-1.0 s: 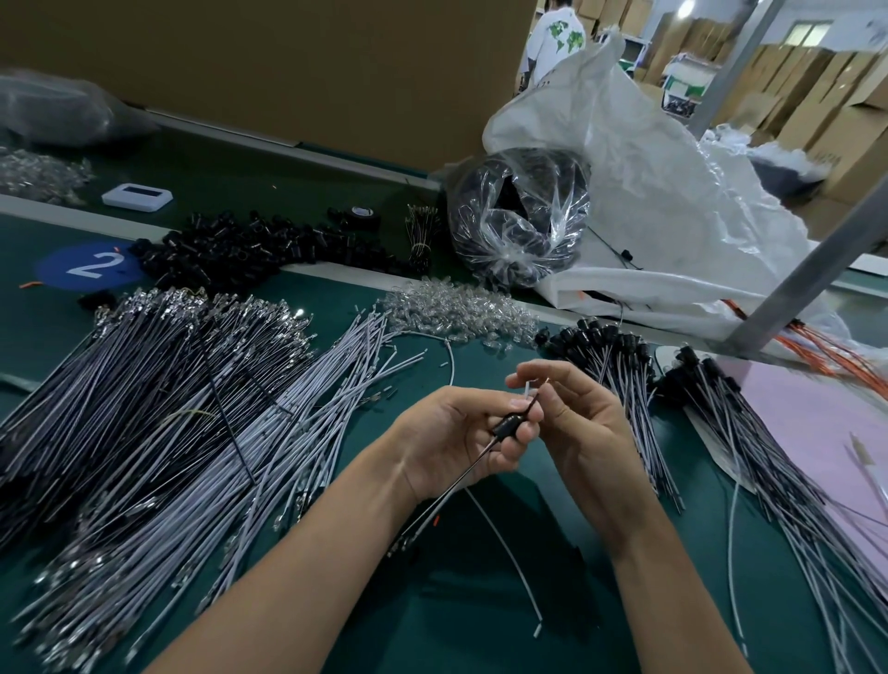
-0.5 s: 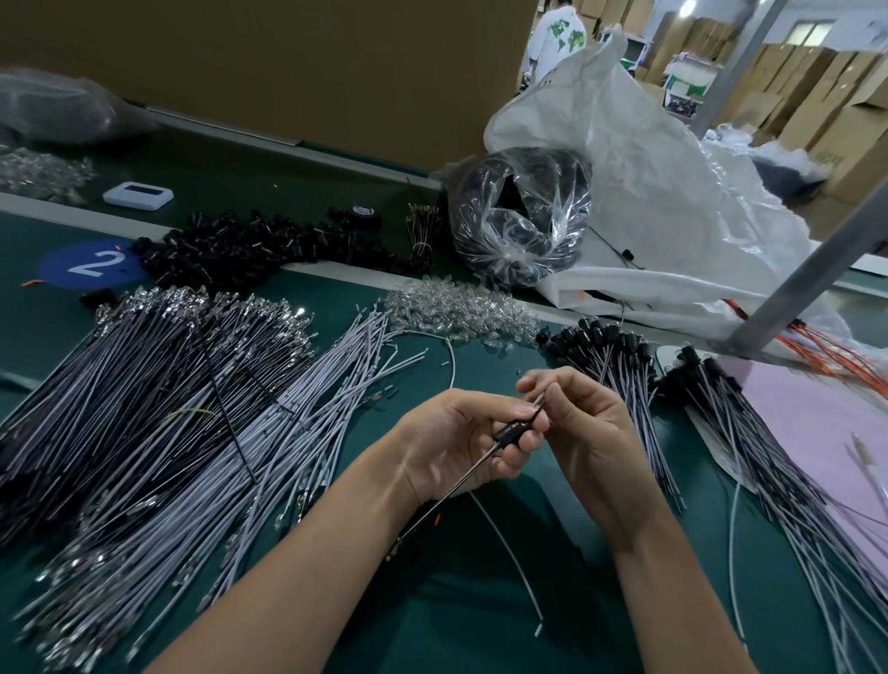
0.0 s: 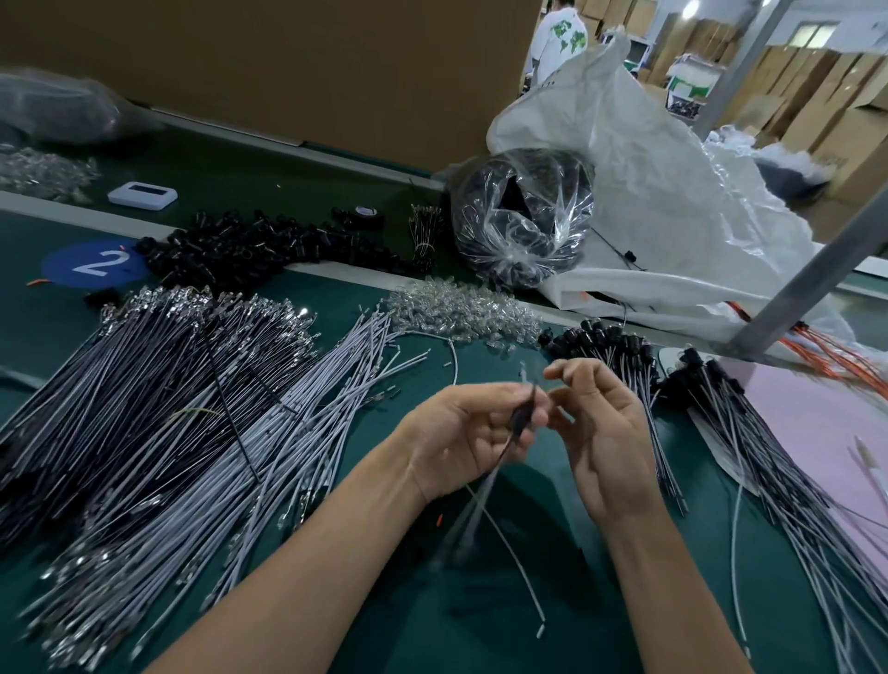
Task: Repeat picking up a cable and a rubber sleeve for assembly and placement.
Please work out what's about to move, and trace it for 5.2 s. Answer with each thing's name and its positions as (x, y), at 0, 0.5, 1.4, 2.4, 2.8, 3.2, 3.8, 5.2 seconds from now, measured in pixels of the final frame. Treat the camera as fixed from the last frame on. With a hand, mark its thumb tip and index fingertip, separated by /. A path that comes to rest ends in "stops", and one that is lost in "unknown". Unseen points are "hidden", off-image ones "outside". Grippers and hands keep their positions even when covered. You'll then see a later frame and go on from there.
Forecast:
cable pair with black rubber sleeve: (519, 421) (518, 407) (582, 378) (518, 397) (512, 387) (512, 383) (517, 378) (519, 382)
left hand: (543, 398)/(551, 404) (520, 365)/(532, 365) (499, 322)/(528, 350) (538, 366)/(534, 361) (519, 355)/(511, 344) (496, 341)/(517, 344) (498, 345)/(516, 347) (514, 361)/(518, 353)
right hand: (577, 364)/(556, 383) (510, 386)/(501, 378) (581, 364)/(557, 363) (513, 390)/(506, 386) (504, 396)/(504, 396) (507, 393)/(507, 393) stops

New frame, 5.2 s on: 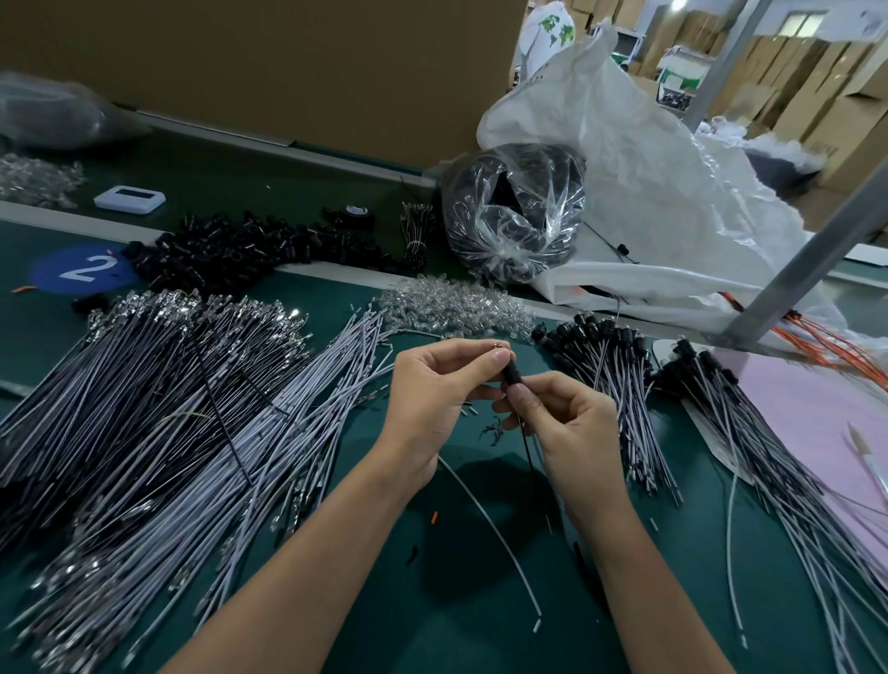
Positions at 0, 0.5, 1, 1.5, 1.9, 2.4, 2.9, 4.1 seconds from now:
cable pair with black rubber sleeve: (512, 378) (510, 379) (514, 377) (517, 379) (517, 364) (510, 354) (508, 356) (454, 385)
left hand: (506, 357)/(510, 349) (511, 356)/(514, 344) (506, 357)/(510, 349) (520, 366)/(517, 348) (527, 374)/(536, 357) (530, 360)/(539, 348) (532, 367)/(535, 367) (472, 338)/(486, 350)
right hand: (506, 390)/(502, 389) (505, 392)/(502, 394) (509, 393)/(505, 391) (507, 389)/(499, 394) (508, 390)/(502, 391) (493, 395)/(488, 386) (494, 391)/(488, 392) (505, 356)/(498, 351)

